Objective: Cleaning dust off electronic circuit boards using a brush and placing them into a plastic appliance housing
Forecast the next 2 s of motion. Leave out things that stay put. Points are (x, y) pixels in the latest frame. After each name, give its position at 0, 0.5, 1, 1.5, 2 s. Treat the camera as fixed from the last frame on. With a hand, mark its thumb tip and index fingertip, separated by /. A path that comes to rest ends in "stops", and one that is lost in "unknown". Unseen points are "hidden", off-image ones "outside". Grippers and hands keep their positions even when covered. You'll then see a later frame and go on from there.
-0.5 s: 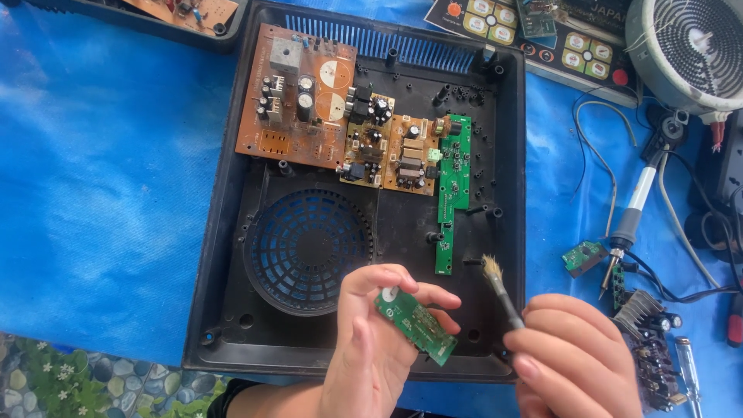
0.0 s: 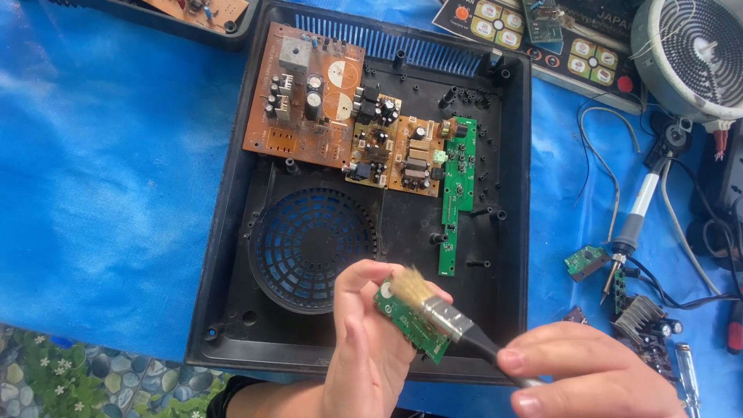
small green circuit board: (413, 324) (418, 331) (419, 321) (422, 338) (430, 325)
black-handled paint brush: (460, 327) (468, 338) (498, 385) (596, 334) (548, 353)
left hand: (348, 317)/(392, 276) (357, 318)/(398, 274) (385, 297)/(393, 261) (393, 314)/(398, 290) (400, 292)/(393, 287)
right hand: outside/(521, 388) outside outside (587, 388)/(634, 414) (460, 360)/(463, 331)

